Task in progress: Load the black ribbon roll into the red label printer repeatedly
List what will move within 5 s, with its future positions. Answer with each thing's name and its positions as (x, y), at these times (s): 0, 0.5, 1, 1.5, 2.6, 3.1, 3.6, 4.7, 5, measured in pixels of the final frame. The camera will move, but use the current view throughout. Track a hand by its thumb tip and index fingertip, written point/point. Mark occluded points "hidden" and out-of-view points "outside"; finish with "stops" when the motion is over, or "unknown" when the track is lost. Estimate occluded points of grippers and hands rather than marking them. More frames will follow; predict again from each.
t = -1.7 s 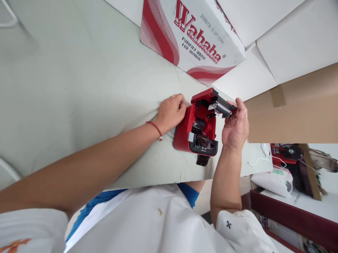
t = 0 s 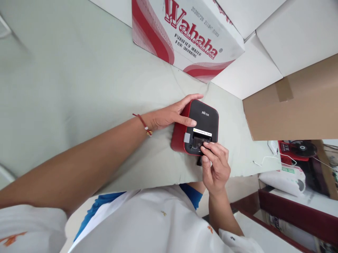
black ribbon roll: (197, 126) (197, 126) (197, 126) (197, 125) (219, 147) (221, 139) (220, 141) stops
black ribbon roll: (200, 161) (200, 161) (200, 161) (200, 161) (200, 161) (200, 161) (201, 161) (197, 128) (197, 123)
left hand: (198, 126)/(205, 99) (193, 141)/(195, 92) (191, 140)/(188, 95) (190, 137)/(191, 96) (189, 136)/(192, 97) (190, 136)/(195, 96) (192, 135)/(194, 95) (191, 135)/(194, 96) (190, 136)/(190, 92)
right hand: (205, 157)/(199, 149) (205, 155)/(200, 149) (207, 154)/(202, 147) (203, 126)/(198, 117) (220, 140)/(221, 134) (220, 134)/(220, 129) (220, 144)/(220, 137) (204, 125)/(201, 117) (245, 110)/(249, 92)

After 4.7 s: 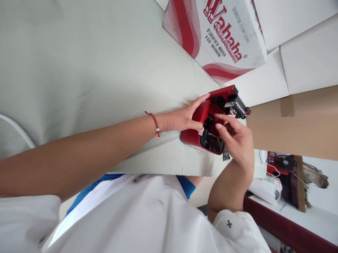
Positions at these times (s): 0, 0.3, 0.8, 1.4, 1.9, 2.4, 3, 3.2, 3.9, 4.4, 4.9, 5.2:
black ribbon roll: (227, 151) (227, 151) (227, 151) (227, 151) (227, 151) (227, 151) (227, 151) (227, 142) (252, 163) (210, 118) (209, 124) (209, 124)
black ribbon roll: (211, 125) (210, 121) (210, 121) (210, 121) (210, 121) (210, 120) (223, 148) (209, 162) stops
right hand: (218, 124)/(215, 116) (259, 117)/(265, 102) (229, 135)/(222, 128) (222, 141)/(218, 131) (222, 150)/(218, 145) (208, 124)/(206, 117) (225, 145)/(224, 139) (226, 140)/(225, 133) (245, 169)/(241, 157) (211, 123)/(206, 112) (210, 150)/(205, 137) (209, 159)/(206, 146)

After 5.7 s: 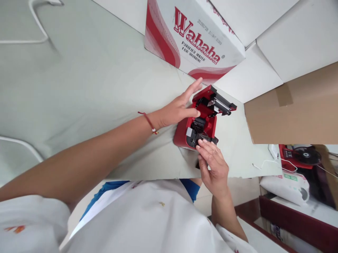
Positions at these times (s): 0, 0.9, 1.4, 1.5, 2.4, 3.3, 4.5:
black ribbon roll: (199, 124) (199, 124) (199, 124) (199, 124) (231, 147) (221, 145) (221, 145)
black ribbon roll: (198, 164) (198, 164) (198, 164) (198, 164) (198, 164) (233, 155) (199, 123)
left hand: (203, 116)/(209, 82) (190, 135)/(198, 125) (191, 134)/(193, 100) (191, 134)/(194, 102) (189, 133)/(193, 104) (190, 133)/(193, 104) (192, 121)/(192, 90)
right hand: (202, 156)/(194, 146) (202, 157)/(194, 149) (204, 155)/(195, 149) (209, 148)/(201, 142) (231, 147)/(232, 144) (233, 160)/(224, 149) (197, 157)/(195, 145)

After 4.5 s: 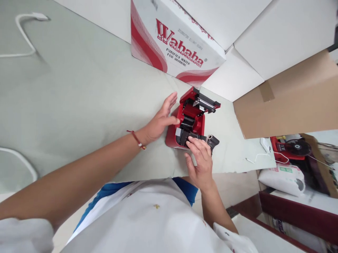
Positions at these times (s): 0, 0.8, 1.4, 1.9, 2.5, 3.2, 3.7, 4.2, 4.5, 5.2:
black ribbon roll: (212, 141) (212, 141) (212, 141) (212, 141) (212, 141) (212, 141) (239, 169) (190, 120) stops
black ribbon roll: (188, 122) hidden hidden (189, 123) (225, 140) (206, 140) stops
left hand: (181, 121)/(179, 92) (180, 128)/(185, 131) (181, 132)/(177, 102) (180, 132)/(182, 106) (178, 132)/(182, 107) (178, 131)/(183, 107) (177, 131)/(182, 106) (177, 131)/(182, 106) (177, 132)/(182, 106) (183, 93)/(184, 85)
right hand: (188, 154)/(184, 142) (191, 154)/(186, 148) (194, 154)/(187, 150) (190, 125)/(186, 118) (224, 142)/(221, 137) (211, 141)/(210, 135) (246, 173)/(232, 162) (194, 124)/(188, 115) (190, 123)/(186, 114) (192, 156)/(187, 143)

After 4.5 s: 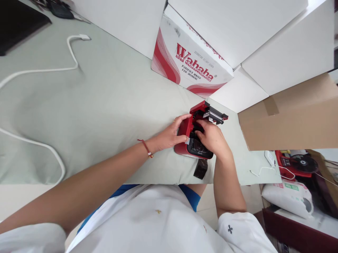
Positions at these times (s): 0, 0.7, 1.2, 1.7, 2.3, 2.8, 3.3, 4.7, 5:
red label printer: (193, 132) (197, 133) (199, 136) (198, 135) (195, 134) stops
black ribbon roll: (197, 130) (199, 131) hidden hidden hidden (197, 132) (229, 148) (214, 168) (214, 168)
black ribbon roll: (201, 169) (201, 169) (201, 169) (201, 169) (201, 169) (201, 169) (201, 169) (198, 129) (198, 127)
left hand: (186, 139)/(192, 116) (195, 105)/(196, 97) (197, 125)/(198, 132) (193, 139)/(196, 135) (191, 141)/(188, 109) (191, 140)/(192, 112) (189, 139)/(193, 112) (190, 139)/(189, 110) (190, 139)/(189, 112)
right hand: (198, 132)/(194, 122) (199, 164)/(196, 151) (199, 163)/(197, 150) (199, 163)/(196, 150) (205, 161)/(198, 156) (198, 135)/(195, 129) (230, 151)/(228, 146) (200, 131)/(196, 124) (198, 130)/(195, 120)

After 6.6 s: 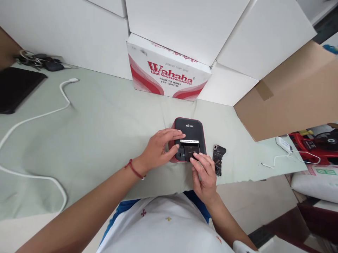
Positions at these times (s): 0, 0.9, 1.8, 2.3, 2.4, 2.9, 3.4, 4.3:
black ribbon roll: (219, 151) (219, 151) (218, 150) (218, 150) (218, 149) (227, 167) (188, 133) (185, 135)
black ribbon roll: (185, 134) (185, 134) (212, 151) (204, 161) stops
left hand: (178, 144)/(185, 136) (179, 145)/(177, 117) (178, 145)/(177, 117) (178, 144)/(177, 117) (178, 144)/(177, 117) (179, 144)/(177, 117) (178, 145)/(178, 117) (177, 144)/(176, 121)
right hand: (196, 168)/(189, 158) (198, 137)/(192, 135) (214, 151)/(212, 147) (221, 147)/(216, 143) (220, 148)/(216, 143) (228, 172)/(218, 164) (190, 135)/(185, 129) (193, 166)/(183, 154)

